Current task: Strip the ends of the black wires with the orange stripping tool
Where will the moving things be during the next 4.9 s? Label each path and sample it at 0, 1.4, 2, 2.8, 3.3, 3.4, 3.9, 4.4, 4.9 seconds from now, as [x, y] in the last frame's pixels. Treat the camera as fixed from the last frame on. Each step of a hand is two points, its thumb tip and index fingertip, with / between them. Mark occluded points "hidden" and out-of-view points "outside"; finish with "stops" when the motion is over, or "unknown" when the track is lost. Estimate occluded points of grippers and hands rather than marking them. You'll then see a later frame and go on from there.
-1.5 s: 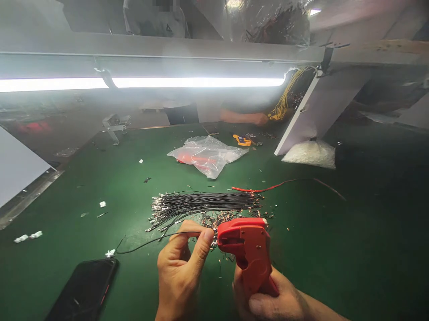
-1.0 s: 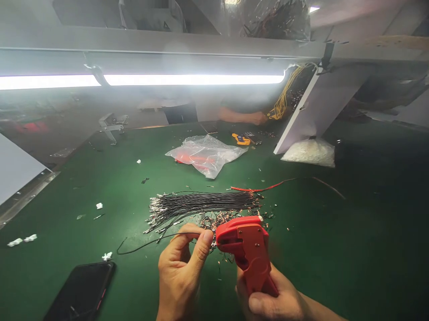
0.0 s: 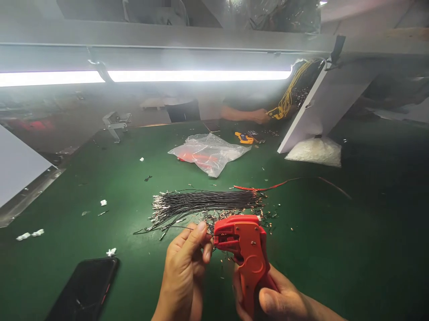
orange and red wire stripper: [251, 257] [252, 249] [251, 256] [251, 254] [250, 251] [248, 254] [277, 224] [277, 228] [256, 251]
single black wire: [173, 226] [158, 232] [184, 229] [183, 227] [170, 226] [165, 228] [167, 243] [184, 273] [126, 271]
left hand: [208, 223]/[204, 242] [209, 225]/[207, 243] [208, 224]/[205, 247] [210, 228]/[201, 254] [211, 225]/[211, 251] [206, 224]/[208, 246] [221, 234]/[225, 254] [228, 244]/[236, 247] [202, 239]/[205, 246]
right hand: [266, 307]/[243, 308] [249, 282]/[247, 300] [253, 292]/[249, 310] [251, 288]/[245, 298] [251, 273]/[243, 297] [258, 290]/[239, 307] [260, 250]/[250, 235] [271, 259]/[253, 244] [274, 313]/[244, 301]

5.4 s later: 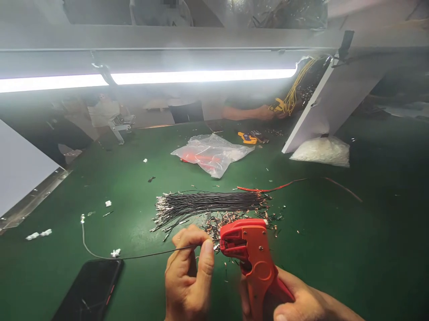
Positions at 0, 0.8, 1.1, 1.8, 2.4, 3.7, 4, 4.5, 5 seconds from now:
orange and red wire stripper: [259, 263] [261, 263] [262, 255] [286, 227] [284, 232] [252, 247] [265, 223] [250, 237] [274, 250]
single black wire: [137, 257] [142, 256] [146, 257] [199, 289] [234, 303] hidden hidden hidden [215, 292]
left hand: [211, 242]/[212, 252] [210, 248]/[219, 260] [212, 245]/[221, 257] [228, 252]/[240, 257] [241, 259]/[249, 267] [239, 261]/[251, 276] [241, 265]/[244, 287] [242, 265]/[247, 284] [242, 260]/[246, 276]
right hand: outside/[250, 316] outside/[260, 317] [261, 294]/[264, 303] [264, 256]/[257, 244] [260, 252]/[257, 251] [259, 252]/[250, 248] [271, 236]/[262, 228] [261, 247]/[253, 235] [257, 264]/[250, 266]

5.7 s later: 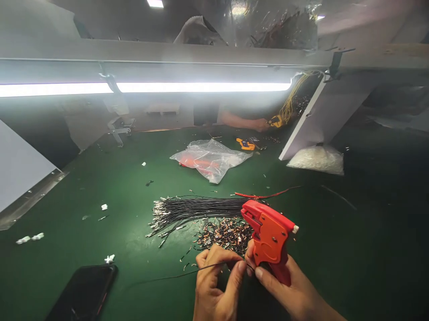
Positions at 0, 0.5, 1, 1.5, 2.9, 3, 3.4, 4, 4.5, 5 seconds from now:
orange and red wire stripper: [270, 241] [261, 240] [256, 245] [257, 258] [259, 264] [259, 264] [259, 262] [256, 262] [253, 261] [254, 259]
single black wire: [184, 274] [179, 292] [171, 316] [205, 314] [209, 318] [209, 317] [215, 318] [212, 314] [215, 311] [218, 314]
left hand: [240, 263]/[242, 269] [230, 266]/[237, 275] [215, 264]/[220, 269] [222, 263]/[227, 270] [223, 272]/[233, 281] [223, 272]/[232, 283] [223, 275]/[233, 284] [220, 268]/[229, 277] [223, 269]/[231, 278] [226, 271]/[236, 279]
right hand: [253, 265]/[251, 266] [262, 280]/[250, 258] [276, 302]/[245, 276] [272, 319]/[244, 297] [268, 300]/[256, 316] [268, 300]/[255, 313] [268, 293]/[253, 311] [261, 302]/[250, 308] [258, 291]/[259, 308] [258, 284]/[256, 300]

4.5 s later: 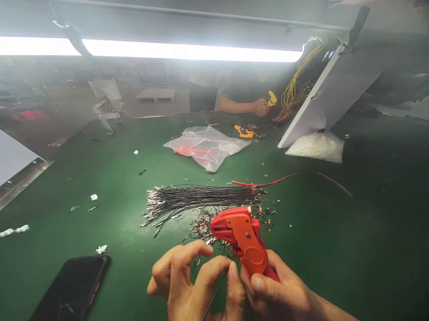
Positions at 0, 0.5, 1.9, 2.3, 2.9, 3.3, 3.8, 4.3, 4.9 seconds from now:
orange and red wire stripper: [251, 250] [251, 247] [257, 258] [257, 262] [258, 263] [259, 260] [259, 254] [256, 258] [256, 260]
single black wire: [210, 303] [213, 306] [146, 255] [150, 248] [154, 245] [159, 244] [160, 246] [140, 248] [140, 239]
left hand: [219, 260]/[227, 268] [223, 261]/[232, 270] [201, 235]/[200, 245] [202, 239]/[202, 246] [207, 239]/[205, 248] [206, 237]/[205, 246] [209, 233]/[208, 245] [206, 235]/[202, 248] [205, 235]/[204, 250]
right hand: [256, 281]/[255, 294] [255, 273]/[252, 286] [274, 316]/[246, 306] outside/[245, 307] outside/[250, 311] [266, 312]/[247, 320] [267, 297]/[261, 310] [269, 315]/[246, 306] [265, 315]/[227, 300]

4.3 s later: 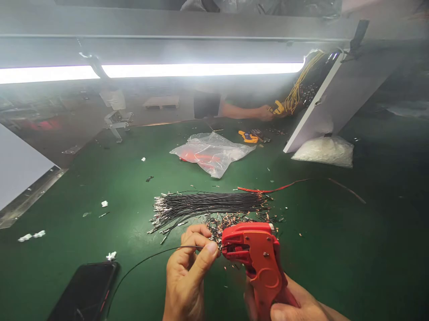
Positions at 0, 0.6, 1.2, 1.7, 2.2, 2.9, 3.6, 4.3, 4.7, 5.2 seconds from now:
orange and red wire stripper: [265, 268] [265, 272] [266, 273] [265, 254] [291, 226] [272, 214] [276, 217] stops
single black wire: [151, 256] [151, 247] [151, 244] [149, 243] [183, 291] [191, 294] [204, 304] [210, 295] [226, 307] [232, 304]
left hand: [214, 244]/[211, 256] [213, 244]/[212, 259] [214, 247]/[212, 262] [209, 242]/[211, 257] [230, 256]/[238, 259] [231, 255]/[237, 256] [233, 254]/[243, 254] [235, 257]/[242, 254] [239, 258]/[250, 258] [240, 258]/[253, 261]
right hand: outside/[256, 319] outside/[236, 312] outside [284, 290]/[251, 299] [284, 241]/[266, 235] [273, 226]/[285, 223] [258, 254]/[251, 259] [262, 248]/[254, 253] [266, 249]/[260, 253] [265, 248]/[261, 252]

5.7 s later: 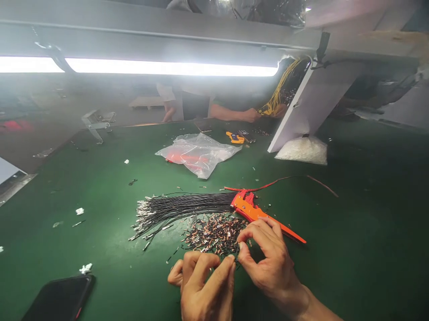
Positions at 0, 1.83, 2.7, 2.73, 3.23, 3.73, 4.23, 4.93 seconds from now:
single black wire: [216, 303] [201, 290] [181, 235] [181, 235] [185, 237] [187, 230] [195, 232] [199, 233]
right hand: [247, 241]/[243, 247] [240, 250]/[233, 260] [241, 261]/[236, 266] [241, 261]/[236, 266] [249, 237]/[242, 242] [261, 219]/[260, 211] [261, 219]/[261, 213] [261, 219]/[262, 215]

